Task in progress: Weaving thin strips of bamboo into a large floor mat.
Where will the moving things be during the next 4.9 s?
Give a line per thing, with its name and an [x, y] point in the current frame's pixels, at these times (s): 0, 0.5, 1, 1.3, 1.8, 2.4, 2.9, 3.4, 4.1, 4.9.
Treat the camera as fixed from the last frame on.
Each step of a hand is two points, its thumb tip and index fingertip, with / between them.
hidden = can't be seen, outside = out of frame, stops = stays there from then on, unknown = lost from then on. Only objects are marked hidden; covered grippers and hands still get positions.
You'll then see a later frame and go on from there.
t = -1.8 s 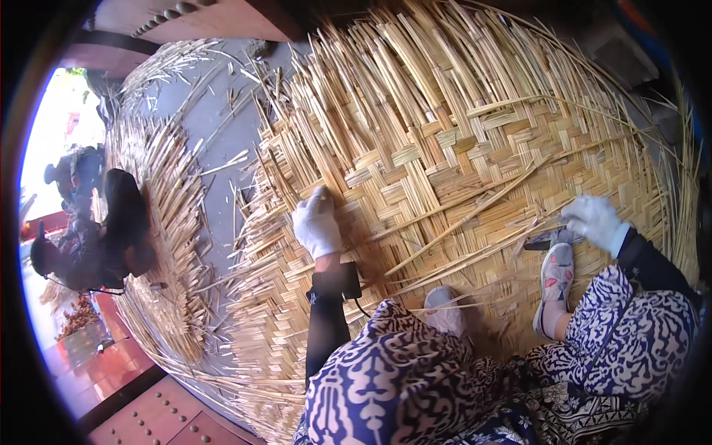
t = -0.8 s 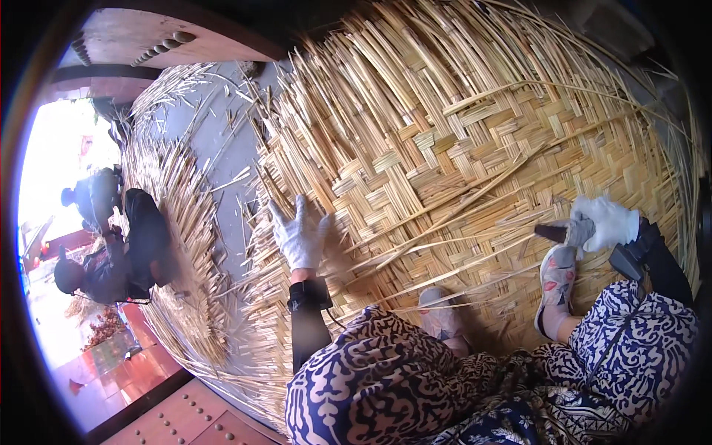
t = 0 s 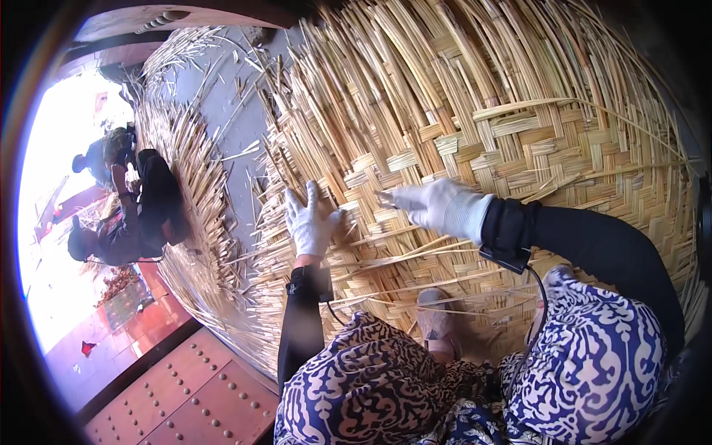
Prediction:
knife with cloth-wrapped handle: [389, 199] [396, 185] [452, 188] [543, 163] [599, 145] [594, 128] [543, 189] [495, 235] [515, 261] [515, 261]
flat pale bamboo strip: [558, 101] [558, 101] [558, 101] [558, 101] [558, 101] [656, 155] [692, 201] [607, 249] [536, 180] [434, 267]
left hand: [338, 214]/[309, 183] [223, 270]/[194, 236] [283, 224]/[278, 155] [428, 151]/[424, 135] [513, 117]/[503, 89] [587, 119]/[575, 117] [576, 162]/[572, 151] [540, 166]/[551, 158] [341, 211]/[337, 220] [371, 263]/[367, 261]
right hand: [408, 205]/[388, 187] [387, 195]/[381, 188] [461, 191]/[453, 179] [541, 188]/[534, 154] [605, 123]/[595, 125] [595, 130]/[609, 93] [623, 114]/[623, 90] [513, 247]/[492, 225] [673, 166]/[656, 153] [497, 251]/[504, 246]

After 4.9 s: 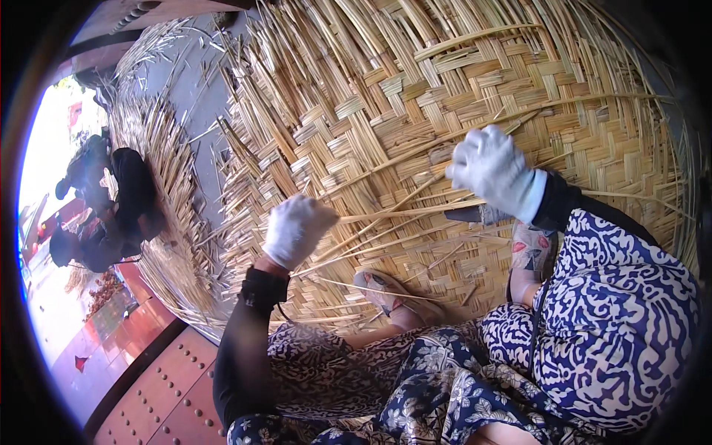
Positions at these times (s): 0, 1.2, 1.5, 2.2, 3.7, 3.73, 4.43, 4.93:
flat pale bamboo strip: [395, 214] [451, 206] [454, 203] [465, 209] [413, 167] [430, 160] [401, 150] [495, 78]
left hand: [331, 217]/[327, 215] [414, 236]/[414, 223] [419, 218]/[421, 190] [415, 223]/[426, 208] [412, 205]/[414, 212] [405, 201]/[408, 204] [388, 293]/[387, 291] [330, 191]/[336, 187]
right hand: [461, 192]/[468, 186] [469, 184]/[471, 179] [483, 193]/[484, 189] [483, 172]/[493, 167] [490, 179]/[487, 172] [500, 181]/[497, 176] [492, 176]/[476, 185] [497, 93]/[474, 99]

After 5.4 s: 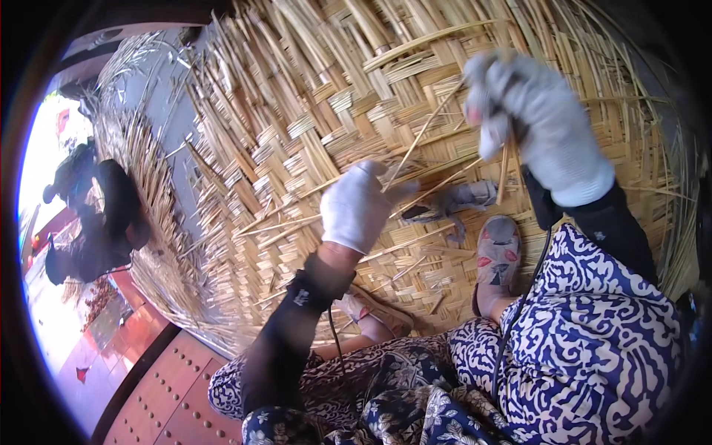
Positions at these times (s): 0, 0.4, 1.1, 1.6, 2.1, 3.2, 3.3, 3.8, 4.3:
flat pale bamboo strip: [506, 150] [562, 91] [395, 223] [417, 208] [414, 113] outside outside [354, 59] [354, 43]
left hand: [396, 180]/[378, 169] [431, 234]/[419, 230] [442, 266]/[444, 263] [460, 263]/[458, 256] [479, 254]/[473, 245] [421, 111]/[401, 92] [421, 126]/[416, 115] [433, 147]/[439, 151] [416, 132]/[423, 139]
right hand: [482, 86]/[449, 91] [561, 32]/[522, 48] [440, 172]/[438, 165] [455, 195]/[455, 186] [433, 148]/[424, 151] [404, 41]/[393, 34] [398, 44]/[387, 44] [383, 124]/[400, 106] [362, 103]/[380, 97]

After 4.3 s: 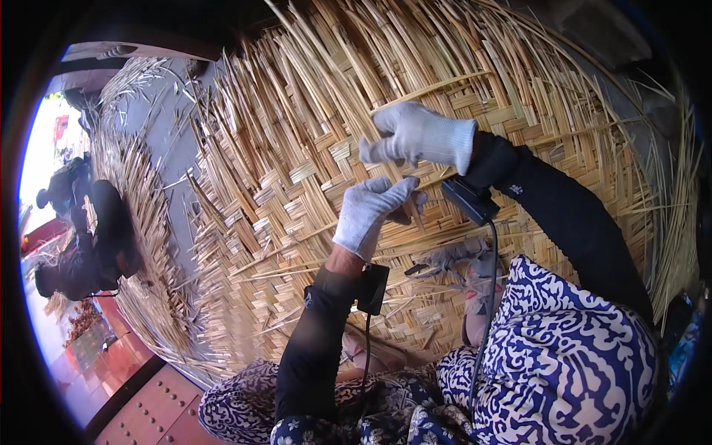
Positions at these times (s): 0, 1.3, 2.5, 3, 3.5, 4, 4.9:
flat pale bamboo strip: [356, 100] [354, 104] [343, 96] [329, 82] [327, 69] [350, 63] [304, 70]
left hand: [408, 182]/[413, 187] [373, 161]/[376, 156] [371, 158]/[371, 156] [350, 136]/[342, 124] [355, 95]/[351, 92] [367, 97]/[375, 75] [346, 103]/[343, 104]
right hand: [362, 156]/[376, 150] [367, 131]/[369, 117] [365, 130]/[365, 105] [363, 129]/[364, 112] [370, 126]/[366, 117] [367, 128]/[370, 117] [358, 118]/[360, 112]

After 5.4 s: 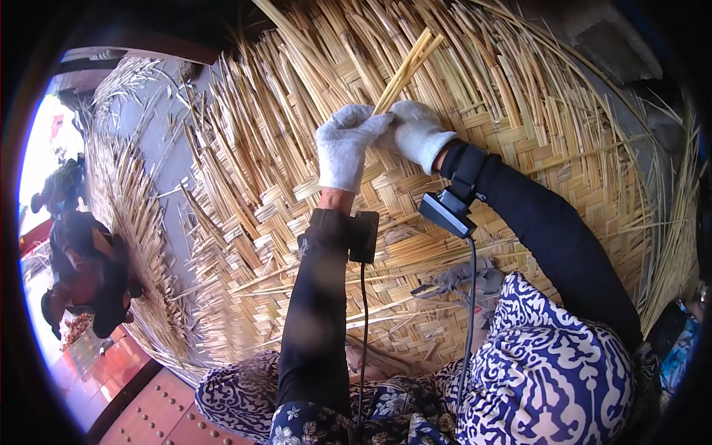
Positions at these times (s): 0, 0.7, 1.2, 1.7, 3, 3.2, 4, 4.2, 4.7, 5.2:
flat pale bamboo strip: [403, 76] [402, 63] [387, 41] [362, 50] hidden hidden hidden hidden hidden hidden
left hand: [385, 117]/[381, 115] [388, 108]/[383, 107] [384, 91]/[378, 96] [380, 84]/[377, 94] [410, 139]/[375, 113] [408, 158]/[380, 123] [472, 87]/[460, 95] [457, 79]/[446, 86] [468, 136]/[457, 107] [451, 191]/[462, 174]
right hand: [373, 131]/[378, 126] [384, 138]/[386, 124] [409, 72]/[421, 64] [397, 86]/[427, 64] [445, 101]/[457, 92] [443, 107]/[453, 99] [458, 49]/[478, 49] [449, 67]/[465, 47] [453, 82]/[466, 63] [478, 182]/[478, 174]

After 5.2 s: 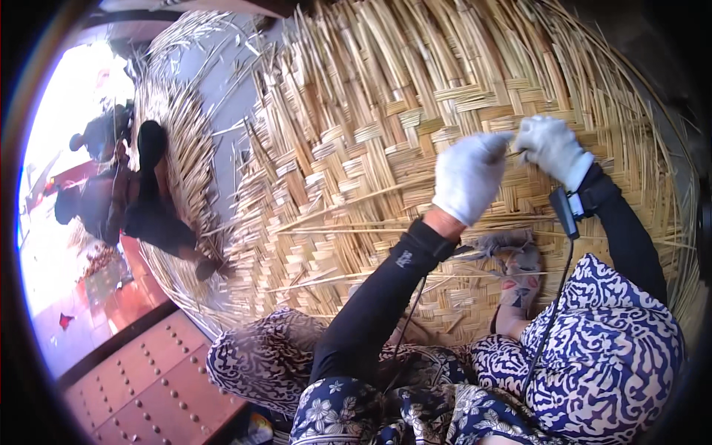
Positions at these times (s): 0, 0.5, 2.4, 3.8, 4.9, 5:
long thin bamboo strip: [384, 192] [384, 192] [269, 175] [358, 163] [366, 136] [325, 139]
left hand: [497, 153]/[508, 138] [346, 143]/[358, 127] [257, 159]/[261, 148] [386, 151]/[397, 153] [363, 145]/[360, 147] [330, 139]/[331, 138]
right hand: [522, 157]/[522, 149] [505, 191]/[513, 180] [424, 168]/[402, 135] [477, 159]/[475, 152] [473, 105]/[481, 98] [459, 61]/[461, 47]

